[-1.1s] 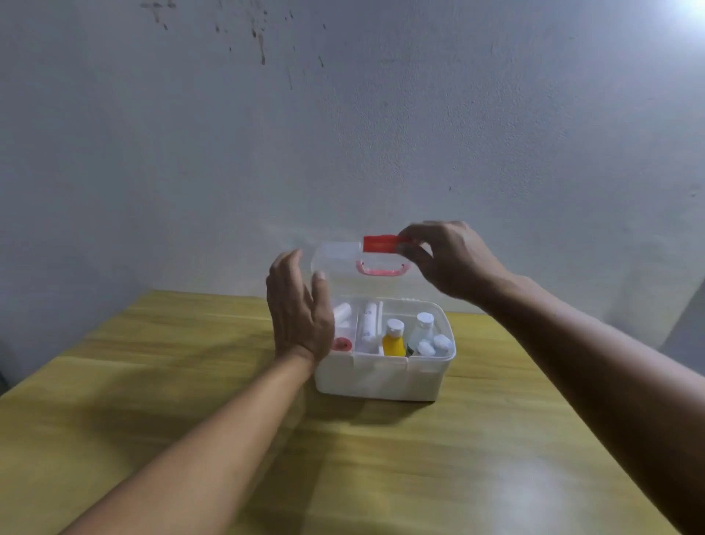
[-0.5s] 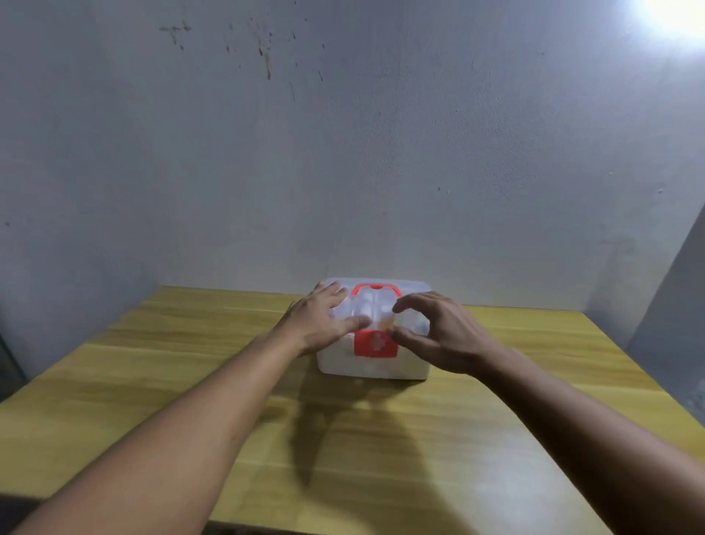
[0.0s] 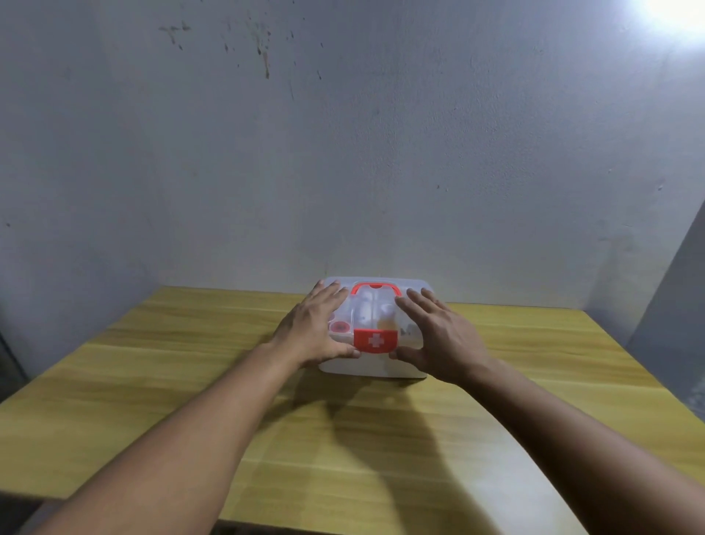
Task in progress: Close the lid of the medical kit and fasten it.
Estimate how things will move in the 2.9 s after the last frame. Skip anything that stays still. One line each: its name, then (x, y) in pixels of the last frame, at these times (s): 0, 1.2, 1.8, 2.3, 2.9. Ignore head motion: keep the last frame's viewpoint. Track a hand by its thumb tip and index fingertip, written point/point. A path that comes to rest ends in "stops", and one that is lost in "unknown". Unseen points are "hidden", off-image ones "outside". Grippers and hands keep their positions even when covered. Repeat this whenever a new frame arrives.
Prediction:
white first aid kit with clear lid and red latch: (374, 329) (374, 329) (376, 314) (379, 297) (379, 295)
left hand: (361, 352)/(344, 283) (345, 347)/(346, 279) (347, 329)/(345, 271) (356, 310)/(351, 259) (357, 310)/(335, 246)
right hand: (386, 350)/(397, 289) (410, 348)/(398, 288) (411, 329)/(399, 276) (411, 309)/(401, 261) (412, 317)/(422, 263)

